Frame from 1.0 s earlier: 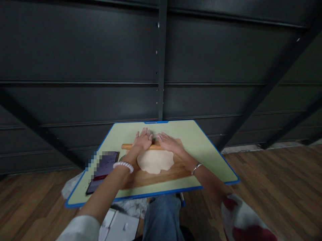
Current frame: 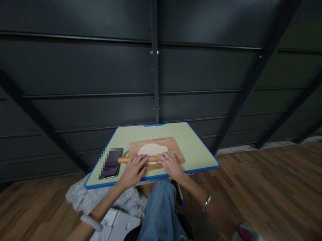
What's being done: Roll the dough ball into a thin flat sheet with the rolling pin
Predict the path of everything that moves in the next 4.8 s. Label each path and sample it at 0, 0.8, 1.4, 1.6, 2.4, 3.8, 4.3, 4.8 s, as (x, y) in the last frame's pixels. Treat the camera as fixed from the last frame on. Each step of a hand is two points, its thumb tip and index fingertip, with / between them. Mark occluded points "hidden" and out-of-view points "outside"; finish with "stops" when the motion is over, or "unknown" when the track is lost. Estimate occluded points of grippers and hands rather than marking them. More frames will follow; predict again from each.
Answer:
wooden rolling pin: (148, 159) (152, 149) (152, 142) (152, 142) (152, 145) (162, 146) (166, 145) (160, 147)
left hand: (146, 166)/(150, 156) (148, 152)/(148, 147) (152, 139)/(151, 140) (153, 136)/(150, 138) (150, 141)/(150, 139) (165, 138)/(165, 137) (171, 137)/(170, 136) (163, 142)/(164, 140)
right hand: (159, 162)/(157, 156) (163, 144)/(164, 141) (162, 134)/(163, 136) (161, 134)/(161, 135) (159, 149)/(160, 142) (168, 158)/(167, 151) (174, 157)/(172, 151) (175, 160)/(170, 151)

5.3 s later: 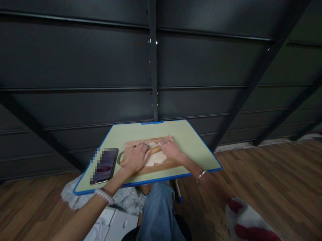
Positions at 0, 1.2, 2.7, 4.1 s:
wooden rolling pin: (150, 151) (150, 153) (152, 158) (149, 163)
left hand: (149, 152)/(148, 147) (149, 153)/(147, 146) (137, 178)/(140, 168) (144, 169)/(144, 157)
right hand: (160, 145)/(158, 144) (155, 150)/(152, 146) (145, 157)/(140, 152) (157, 168)/(154, 159)

